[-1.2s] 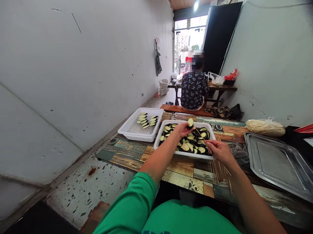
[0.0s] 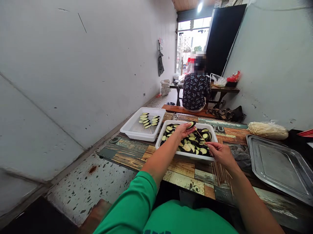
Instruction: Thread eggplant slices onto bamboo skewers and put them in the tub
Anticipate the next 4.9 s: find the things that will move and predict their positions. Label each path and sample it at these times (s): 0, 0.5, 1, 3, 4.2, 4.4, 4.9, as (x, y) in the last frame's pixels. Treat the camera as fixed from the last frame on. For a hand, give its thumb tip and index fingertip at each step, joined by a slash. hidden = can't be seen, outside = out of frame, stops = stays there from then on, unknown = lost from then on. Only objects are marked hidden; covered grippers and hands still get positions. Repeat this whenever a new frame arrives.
bamboo skewer: (202, 136) (202, 137) (202, 136) hidden (194, 135) stops
eggplant slice: (192, 124) (193, 125) (195, 127) hidden (197, 140) stops
left hand: (192, 124)/(191, 123) (193, 124)/(193, 123) (196, 128)/(195, 126) (197, 145)/(196, 142) (181, 120)/(180, 119) stops

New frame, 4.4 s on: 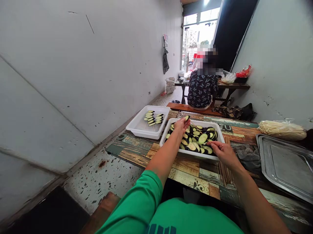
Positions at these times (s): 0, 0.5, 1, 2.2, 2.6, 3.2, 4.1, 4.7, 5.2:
bamboo skewer: (199, 134) (199, 134) (200, 134) (213, 126) (208, 129) (201, 134) stops
eggplant slice: (203, 138) (203, 139) (204, 139) (213, 133) (210, 135) (204, 138) stops
eggplant slice: (187, 119) (187, 119) (188, 118) (212, 125) (207, 128) (200, 132) stops
left hand: (186, 118)/(185, 117) (186, 119)/(186, 117) (187, 118)/(187, 116) (200, 127)/(201, 125) (199, 138)/(198, 135) (189, 119)/(188, 119) (186, 117)/(186, 116) stops
right hand: (211, 144)/(206, 145) (211, 144)/(206, 145) (212, 144)/(206, 145) (217, 140)/(212, 140) unknown

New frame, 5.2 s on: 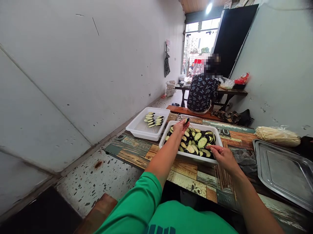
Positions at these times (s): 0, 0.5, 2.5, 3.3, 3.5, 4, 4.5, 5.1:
eggplant slice: (187, 121) (190, 121) hidden (194, 133) stops
eggplant slice: hidden hidden (195, 126) (186, 120) (186, 120) (185, 120) (187, 121) (190, 121)
left hand: (185, 120)/(186, 119) (189, 120)/(188, 120) (195, 127)/(193, 126) (184, 120)/(184, 119) (184, 120)/(183, 119) (184, 120)/(183, 118) (185, 120)/(184, 119) (188, 120)/(188, 120)

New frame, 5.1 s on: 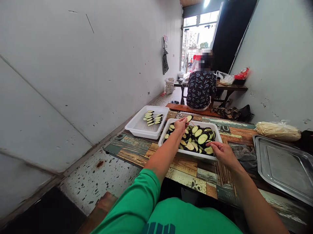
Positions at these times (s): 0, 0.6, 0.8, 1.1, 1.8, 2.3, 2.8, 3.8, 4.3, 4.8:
bamboo skewer: (199, 135) (200, 134) (200, 134) (200, 134) (199, 134) (200, 133) (201, 133) (205, 127) (153, 121) (149, 124)
eggplant slice: (202, 139) (203, 139) (203, 138) (203, 138) (202, 138) (204, 138) (204, 138) (206, 131) (151, 122) hidden
eggplant slice: (198, 133) (199, 133) (199, 132) (199, 132) (198, 132) (199, 132) (200, 132) (203, 125) (149, 119) hidden
eggplant slice: (195, 129) (196, 130) (196, 129) (197, 129) (195, 129) (195, 128) (196, 128) (201, 121) (146, 116) hidden
eggplant slice: (189, 118) (191, 120) (192, 120) (194, 121) (191, 119) (189, 117) (191, 119) (199, 117) (143, 113) hidden
left hand: (187, 118)/(187, 117) (190, 119)/(189, 118) (192, 119)/(191, 119) (195, 120)/(192, 121) (189, 119)/(187, 118) (189, 116)/(186, 116) (191, 117)/(189, 117) (200, 131)/(199, 131) unknown
right hand: (209, 144)/(205, 147) (210, 144)/(205, 146) (210, 144)/(205, 146) (210, 144)/(206, 145) (210, 144)/(206, 146) (209, 145)/(205, 146) (210, 145)/(206, 146) (209, 136)/(206, 139) (153, 118)/(156, 123) (213, 128)/(213, 132)

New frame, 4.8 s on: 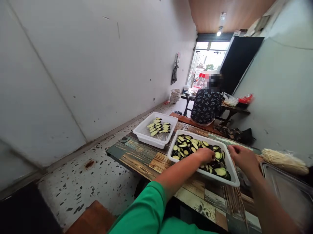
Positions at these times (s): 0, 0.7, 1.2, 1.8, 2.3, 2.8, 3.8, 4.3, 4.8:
bamboo skewer: hidden (242, 175) (229, 147) (223, 160) (220, 158) (218, 159) (218, 158) (216, 157) (224, 147)
eggplant slice: hidden (220, 171) (210, 142) (210, 139) (208, 137) (203, 138) (207, 139) (210, 140) (222, 146)
left hand: (214, 162)/(214, 160) (219, 175)/(219, 168) (214, 140)/(212, 142) (210, 138)/(208, 138) (210, 138)/(206, 137) (202, 137)/(202, 137) (206, 138)/(204, 137) (210, 140)/(207, 139) (213, 142)/(210, 143)
right hand: (226, 148)/(225, 152) (246, 183)/(245, 188) (235, 169)/(229, 161) (231, 176)/(222, 168) (228, 171)/(221, 164) (227, 173)/(219, 166) (226, 171)/(219, 167) (221, 167)/(215, 163) (226, 156)/(219, 157)

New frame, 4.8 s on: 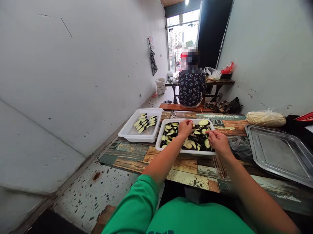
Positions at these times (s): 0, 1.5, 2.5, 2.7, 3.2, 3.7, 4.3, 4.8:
bamboo skewer: (205, 123) (193, 132) (193, 132) (193, 132) (194, 131) (195, 131) (202, 126) hidden
eggplant slice: (203, 122) (192, 133) (193, 132) (193, 132) (194, 131) (195, 131) (202, 125) hidden
eggplant slice: hidden (183, 120) (183, 119) (184, 119) (186, 120) (188, 121) (200, 120) hidden
left hand: (196, 121)/(194, 123) (181, 119)/(180, 118) (181, 118)/(181, 118) (182, 117)/(180, 118) (185, 119)/(183, 120) (187, 119)/(185, 120) (193, 122)/(194, 122) (199, 138)/(198, 134)
right hand: (207, 131)/(204, 133) (200, 139)/(198, 141) (201, 139)/(198, 141) (200, 138)/(197, 141) (200, 138)/(197, 140) (200, 138)/(197, 140) (205, 132)/(202, 134) unknown

